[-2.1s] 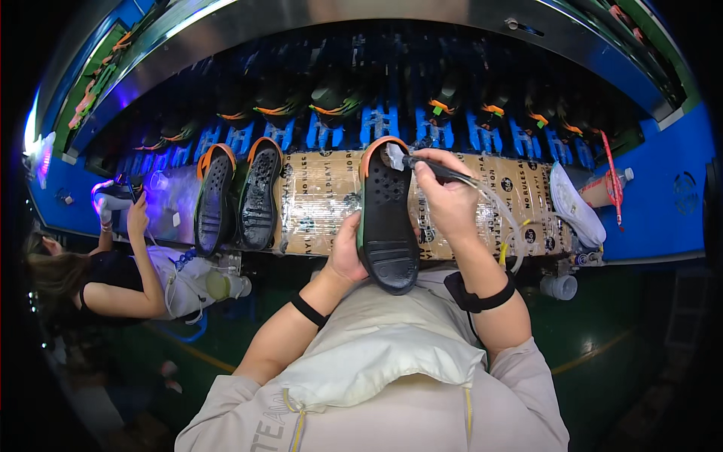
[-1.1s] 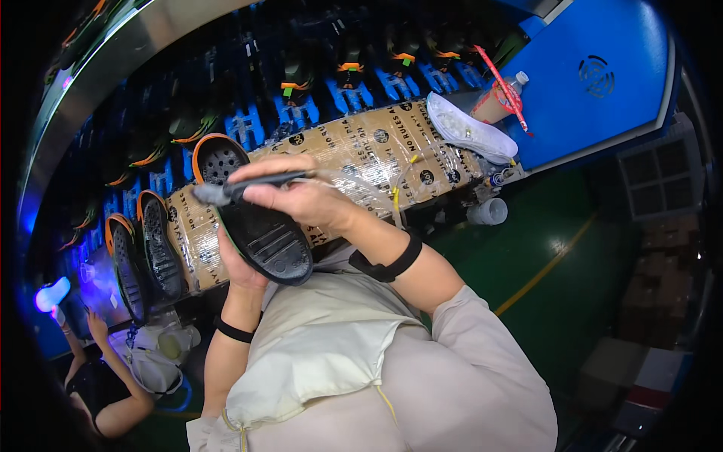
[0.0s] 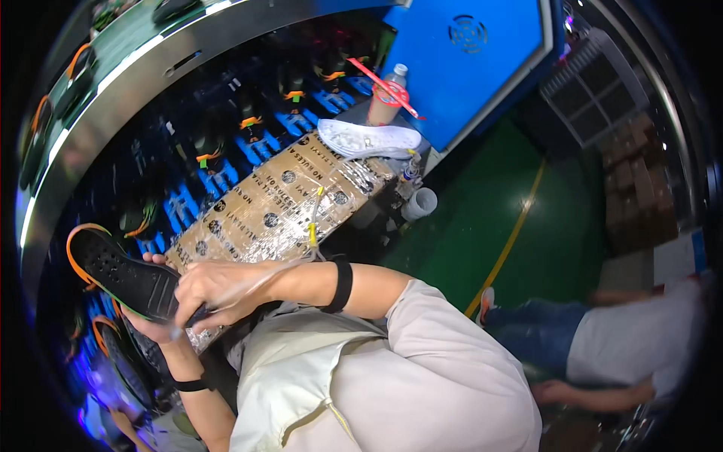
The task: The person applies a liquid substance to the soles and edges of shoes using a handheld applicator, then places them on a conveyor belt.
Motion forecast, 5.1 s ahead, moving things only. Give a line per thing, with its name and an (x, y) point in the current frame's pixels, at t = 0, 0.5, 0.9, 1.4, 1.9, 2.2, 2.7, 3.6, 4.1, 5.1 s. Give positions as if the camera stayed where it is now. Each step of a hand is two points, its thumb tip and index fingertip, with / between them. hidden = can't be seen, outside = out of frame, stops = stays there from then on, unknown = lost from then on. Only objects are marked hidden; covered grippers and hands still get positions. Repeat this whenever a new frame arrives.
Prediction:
black shoe sole with orange and green trim: (127, 275) (135, 269) (148, 246) (152, 243) (147, 242) (142, 242) (142, 248) (143, 217) (171, 225) (177, 272)
black brush applicator with clear tube: (201, 313) (253, 195) (409, 107) (405, 92) (249, 186) (202, 257) (198, 277) (206, 303) (213, 298) (226, 256)
left hand: (122, 297)/(142, 255) (119, 281)/(138, 245) (131, 256)/(154, 227) (132, 253)/(155, 225) (130, 256)/(151, 226) (128, 259)/(150, 226) (124, 269)/(148, 226) (108, 240)/(147, 211) (135, 222)/(162, 219) (163, 285)/(178, 259)
right hand: (199, 333)/(182, 327) (275, 206)/(255, 196) (406, 104)/(397, 97) (405, 87)/(399, 82) (242, 195)/(232, 186) (193, 275)/(183, 261) (201, 289)/(180, 275) (216, 320)/(190, 309) (225, 311)/(197, 310) (228, 273)/(215, 260)

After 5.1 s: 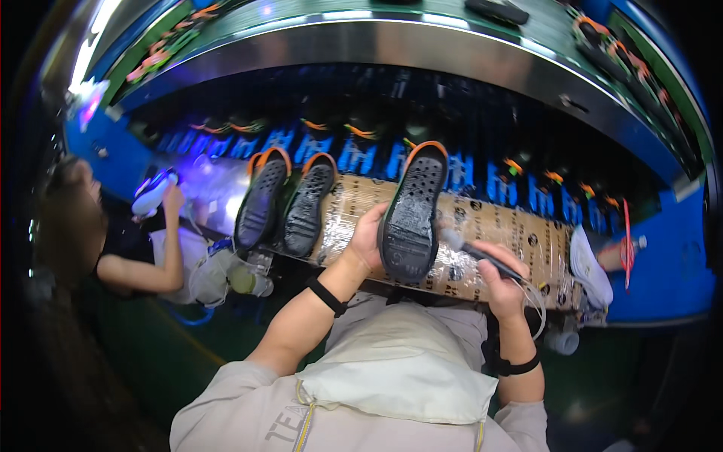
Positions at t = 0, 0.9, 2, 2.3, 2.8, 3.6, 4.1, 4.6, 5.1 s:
black shoe sole with orange and green trim: (413, 212) outside hidden hidden hidden hidden hidden hidden hidden
black brush applicator with clear tube: (483, 255) (481, 241) (478, 247) (476, 248) (475, 242) (476, 242) (486, 234) (473, 220) (452, 230)
black shoe sole with orange and green trim: hidden hidden hidden hidden hidden (384, 243) (392, 228) (421, 243) (430, 247)
left hand: (389, 205)/(426, 207) (282, 35)/(318, 26) unknown
right hand: (473, 266)/(471, 248) (478, 242)/(480, 229) (470, 249)/(475, 235) (469, 252)/(474, 236) (468, 244)/(473, 229) (470, 242)/(474, 227) (480, 232)/(481, 222) (462, 221)/(459, 208) (439, 231)/(439, 216)

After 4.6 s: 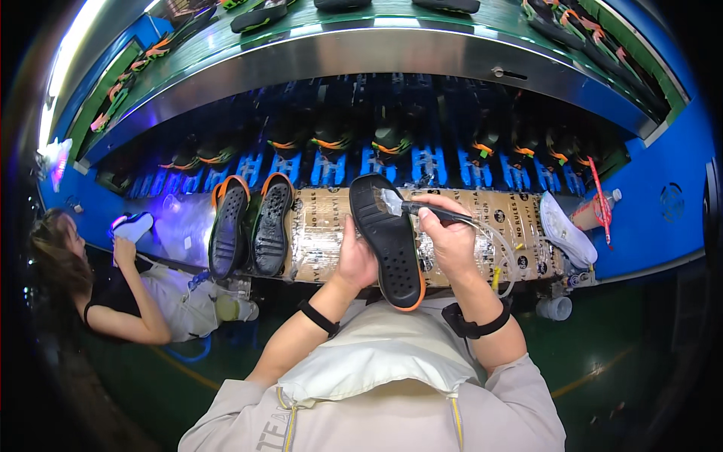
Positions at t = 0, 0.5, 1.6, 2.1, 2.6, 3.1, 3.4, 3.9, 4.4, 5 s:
black brush applicator with clear tube: (429, 210) (411, 224) (397, 236) (389, 240) (400, 274) (401, 259) (407, 246) (367, 265) (400, 247) (396, 247)
black shoe sole with orange and green trim: (389, 240) (397, 242) (362, 228) (320, 186) (315, 170) (372, 156) (318, 161) (299, 171) (368, 161) (406, 183)
left hand: (345, 213)/(392, 206) (355, 214)/(396, 203) (322, 204)/(358, 193) (285, 174)/(340, 157) (259, 153)/(346, 134) (287, 112)/(377, 103) (258, 148)/(344, 125) (247, 161)/(313, 134) (308, 118)/(379, 116) (414, 130)/(419, 175)
right hand: (419, 213)/(414, 201) (398, 227)/(396, 212) (383, 254)/(379, 240) (375, 264)/(369, 245) (384, 285)/(365, 262) (390, 271)/(379, 253) (394, 250)/(389, 231) (355, 276)/(346, 254) (378, 262)/(367, 240) (386, 265)/(367, 244)

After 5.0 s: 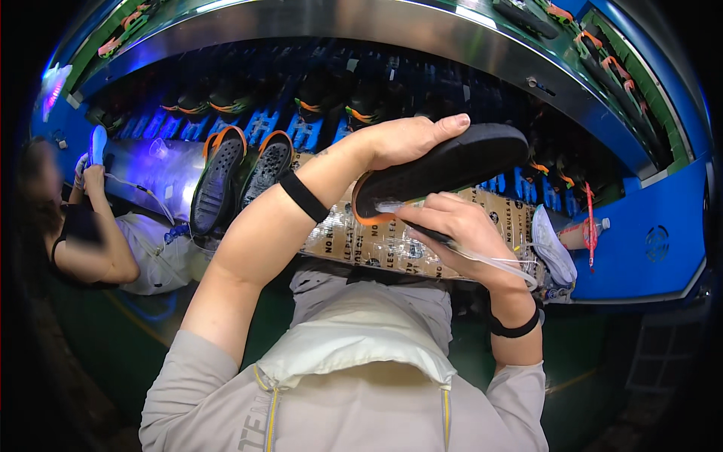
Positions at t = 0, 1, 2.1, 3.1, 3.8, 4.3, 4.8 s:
black brush applicator with clear tube: (427, 229) (437, 196) (411, 210) (405, 278) (425, 244) (423, 270) (467, 189)
black shoe sole with orange and green trim: (441, 167) (379, 222) (387, 203) (356, 149) (413, 134) (437, 170) (398, 206)
left hand: (467, 118)/(450, 163) (353, 220)/(394, 225) (348, 200)/(398, 196) (314, 149)/(391, 150) (354, 119)/(419, 140) (395, 139)/(419, 156) (363, 174)/(411, 194)
right hand: (411, 246)/(398, 221) (425, 194)/(425, 186) (404, 202)/(404, 185) (390, 279)/(380, 260) (404, 273)/(394, 246) (409, 277)/(395, 257) (456, 191)/(453, 179)

